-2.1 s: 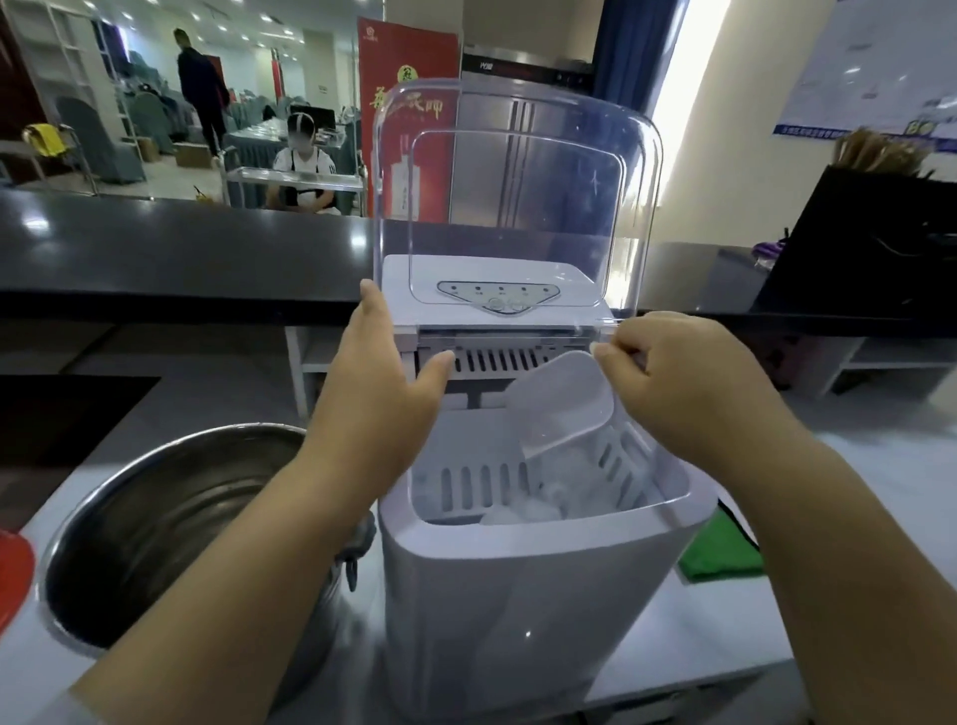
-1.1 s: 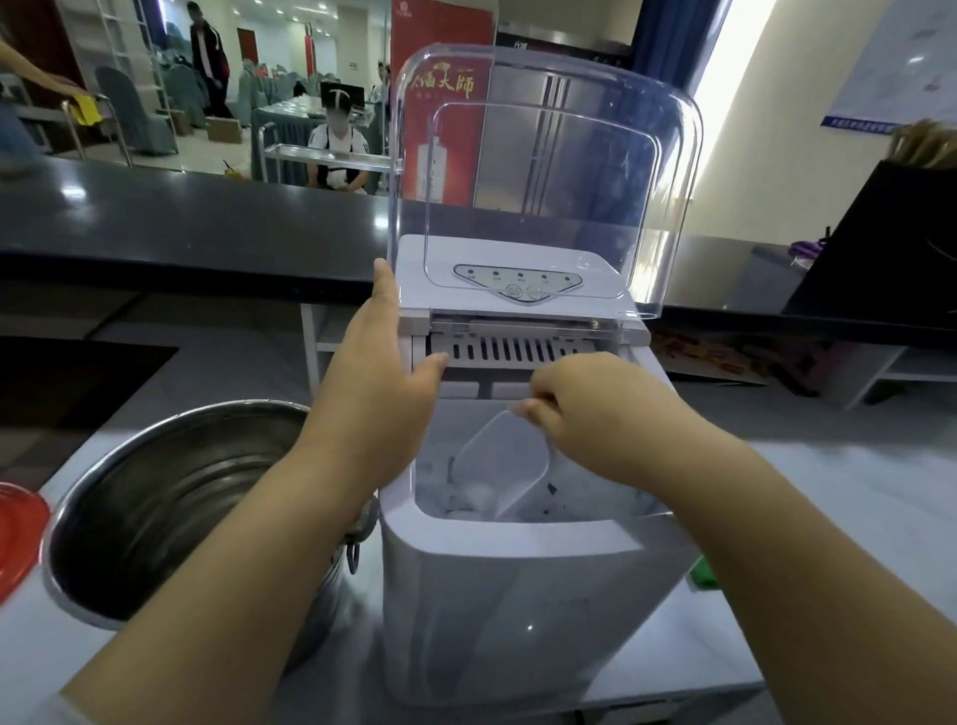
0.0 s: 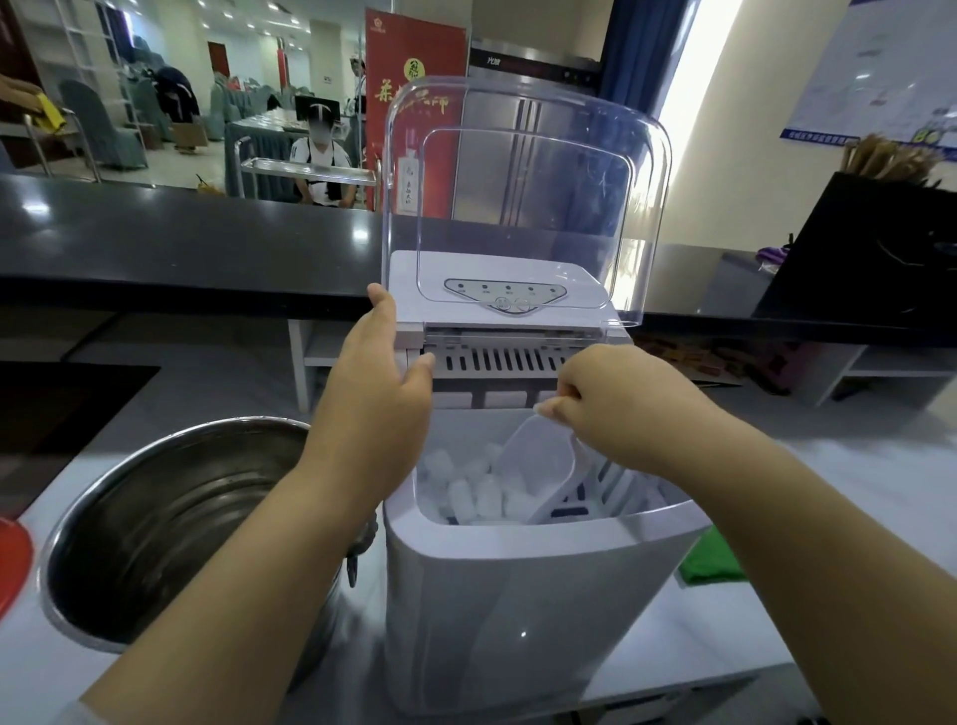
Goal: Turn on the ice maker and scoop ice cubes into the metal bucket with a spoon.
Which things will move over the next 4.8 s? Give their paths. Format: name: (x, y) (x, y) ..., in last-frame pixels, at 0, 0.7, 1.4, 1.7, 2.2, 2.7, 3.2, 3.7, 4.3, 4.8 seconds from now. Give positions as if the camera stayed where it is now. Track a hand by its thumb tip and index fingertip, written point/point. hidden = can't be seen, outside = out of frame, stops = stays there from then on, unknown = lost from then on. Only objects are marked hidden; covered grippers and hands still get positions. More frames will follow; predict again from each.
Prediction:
white plastic ice scoop: (534, 465) (512, 470) (493, 440) (471, 481) (478, 461) (481, 416) (488, 389) (438, 358) (317, 403) (282, 418)
left hand: (425, 347)/(379, 273) (406, 342)/(389, 287) (406, 343)/(393, 290) (403, 341)/(392, 288) (399, 344)/(393, 298) (389, 340)/(393, 299) (379, 342)/(385, 295) (281, 364)/(283, 335) (131, 469)/(122, 414) (148, 473)/(143, 443)
right hand: (531, 398)/(572, 418) (532, 402)/(564, 436) (531, 381)/(565, 419) (494, 431)/(517, 459) (518, 415)/(549, 442) (529, 401)/(546, 429) (538, 391)/(540, 420) (498, 351)/(506, 395) (351, 358)/(392, 395) (310, 373)/(338, 397)

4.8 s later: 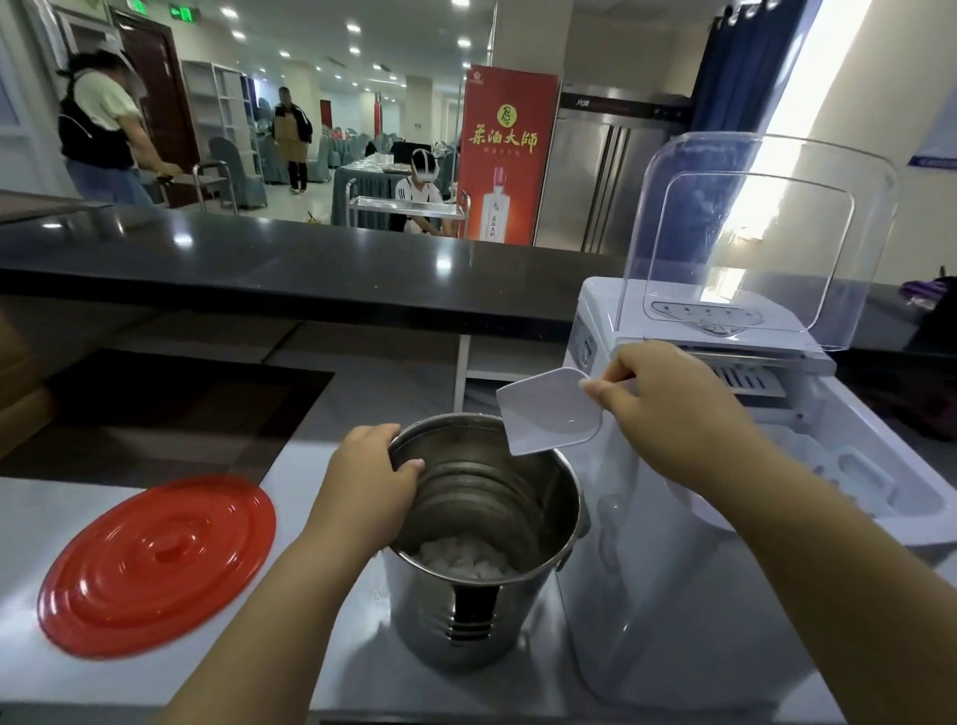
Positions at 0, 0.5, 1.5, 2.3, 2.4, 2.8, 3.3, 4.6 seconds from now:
white plastic ice scoop: (550, 410) (604, 360) (772, 453) (693, 481) (695, 478) (695, 454) (695, 454) (684, 364)
left hand: (415, 450)/(403, 426) (461, 409)/(450, 378) (655, 366)/(609, 295) (647, 365)/(615, 295) (647, 364)/(614, 296) (649, 365)/(614, 296) (650, 363)/(620, 291) (591, 375)/(605, 361)
right hand: (578, 373)/(598, 395) (676, 348)/(667, 392) (791, 405)/(813, 424) (715, 440)/(749, 458) (719, 437)/(758, 458) (735, 414)/(747, 438) (731, 423)/(749, 451) (751, 349)/(746, 390)

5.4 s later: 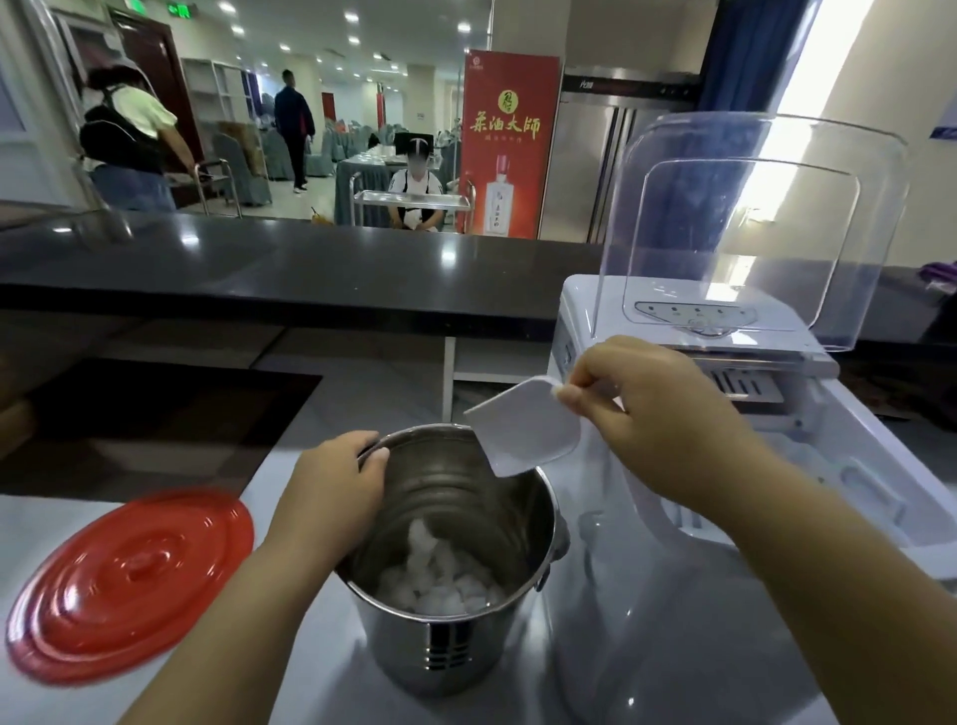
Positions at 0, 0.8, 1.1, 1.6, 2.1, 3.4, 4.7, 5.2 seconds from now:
white plastic ice scoop: (525, 425) (594, 362) (698, 367) (808, 474) (737, 504) (685, 462) (627, 385) (539, 404)
left hand: (379, 444)/(383, 435) (436, 406)/(427, 370) (556, 379)/(530, 330) (661, 365)/(599, 303) (636, 364)/(602, 305) (612, 370)/(598, 314) (503, 424)/(515, 411) (373, 459)/(355, 426)
right hand: (558, 381)/(570, 392) (680, 333)/(679, 380) (790, 330)/(780, 375) (818, 405)/(848, 428) (747, 441)/(780, 456) (732, 438)/(773, 478) (698, 359)/(705, 420) (581, 361)/(595, 393)

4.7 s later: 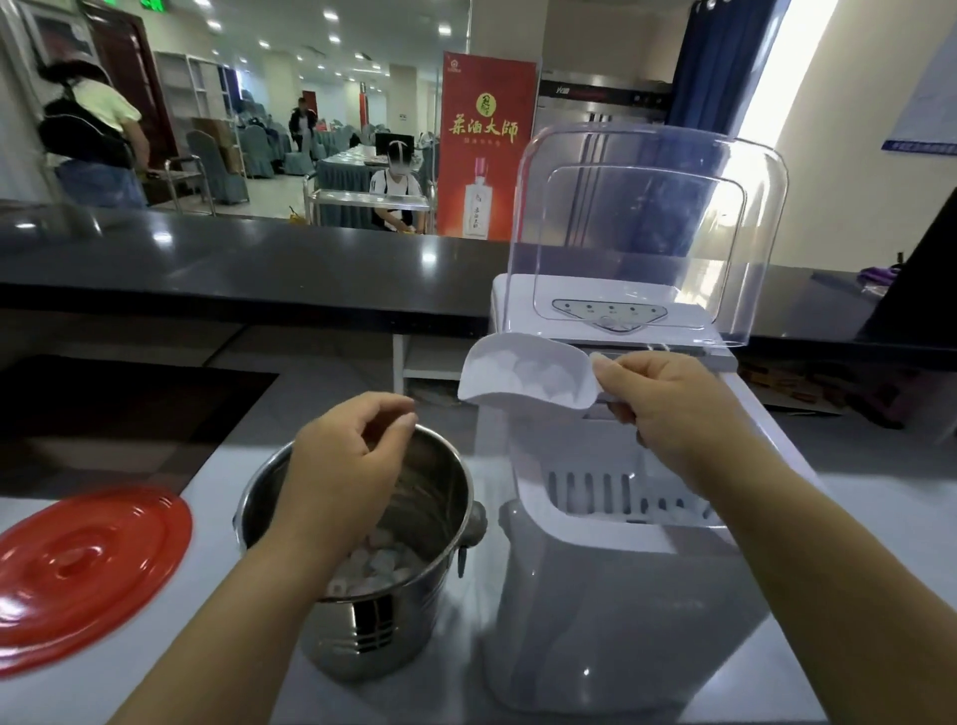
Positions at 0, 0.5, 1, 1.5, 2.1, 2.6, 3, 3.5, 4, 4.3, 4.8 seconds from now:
white plastic ice scoop: (531, 377) (446, 395) (428, 408) (492, 377) (654, 418) (715, 461) (664, 497) (586, 500) (584, 459) (581, 457) (582, 439)
left hand: (411, 414)/(423, 401) (297, 450)/(283, 419) (304, 442)/(302, 432) (360, 396)/(357, 373) (566, 365)/(502, 298) (565, 398)/(506, 296) (554, 393)/(504, 301) (534, 373)/(505, 304) (525, 366)/(505, 307) stops
right hand: (591, 352)/(603, 409) (482, 354)/(500, 384) (457, 369)/(484, 399) (559, 350)/(558, 405) (698, 378)/(719, 419) (692, 410)/(728, 408) (663, 453)/(709, 464) (602, 458)/(639, 482) (625, 416)/(657, 451) (622, 420)/(652, 457) (634, 419)/(633, 446)

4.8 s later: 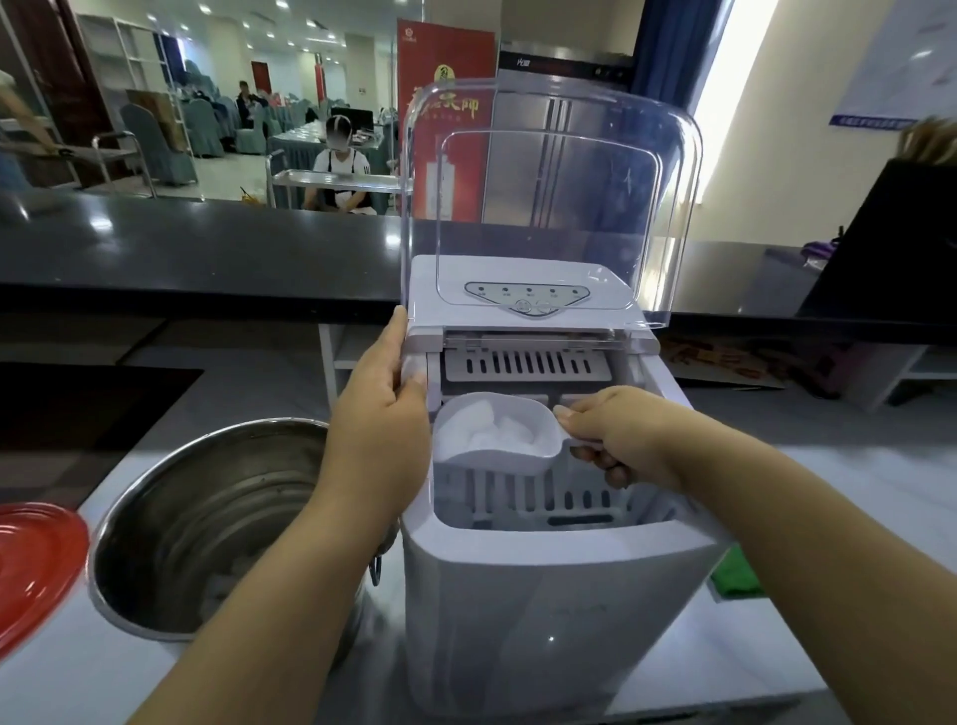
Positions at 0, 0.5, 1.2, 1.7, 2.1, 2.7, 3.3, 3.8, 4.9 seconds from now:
white plastic ice scoop: (499, 433) (501, 385) (364, 372) (333, 398) (383, 352) (549, 376) (569, 481) (517, 493) (496, 500)
left hand: (415, 357)/(404, 294) (401, 369)/(416, 342) (205, 433)/(183, 398) (184, 449)/(181, 424) (212, 410)/(202, 371) (439, 373)/(416, 317) (455, 370)/(411, 290) (452, 373)/(406, 285) (451, 369)/(410, 282)
right hand: (553, 410)/(552, 439) (552, 372)/(578, 406) (418, 318)/(448, 361) (363, 342)/(392, 369) (451, 309)/(468, 376) (601, 333)/(627, 385) (570, 420)/(607, 428) (535, 450)/(568, 482) (511, 459)/(555, 493)

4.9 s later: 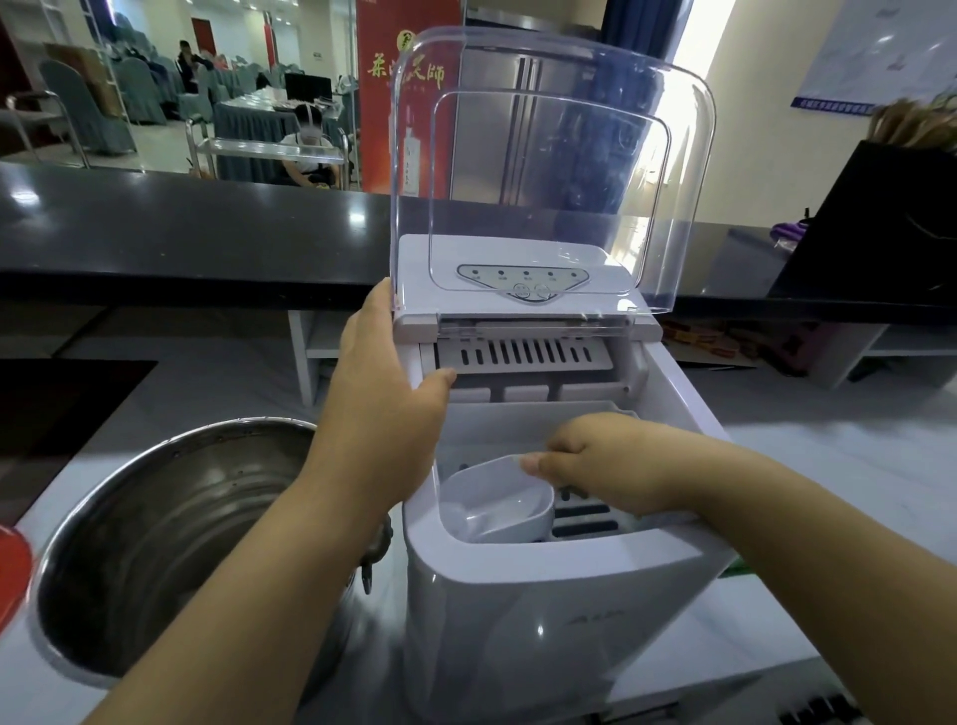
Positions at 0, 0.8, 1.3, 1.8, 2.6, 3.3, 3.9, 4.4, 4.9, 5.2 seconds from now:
white plastic ice scoop: (498, 499) (499, 372) (355, 342) (304, 422) (483, 322) (557, 426) (530, 455) (537, 468) (564, 512) (563, 510)
left hand: (448, 362)/(400, 265) (390, 360)/(395, 328) (186, 425)/(171, 394) (165, 442)/(151, 408) (328, 339)/(278, 247) (473, 330)/(391, 222) (471, 345)/(389, 228) stops
right hand: (514, 456)/(559, 489) (548, 343)/(584, 399) (416, 316)/(433, 354) (334, 388)/(348, 382) (555, 289)/(560, 336) (562, 402)/(581, 396) (518, 421)/(524, 415) (527, 433)/(540, 428) (569, 466)/(603, 465) (569, 460)/(612, 469)

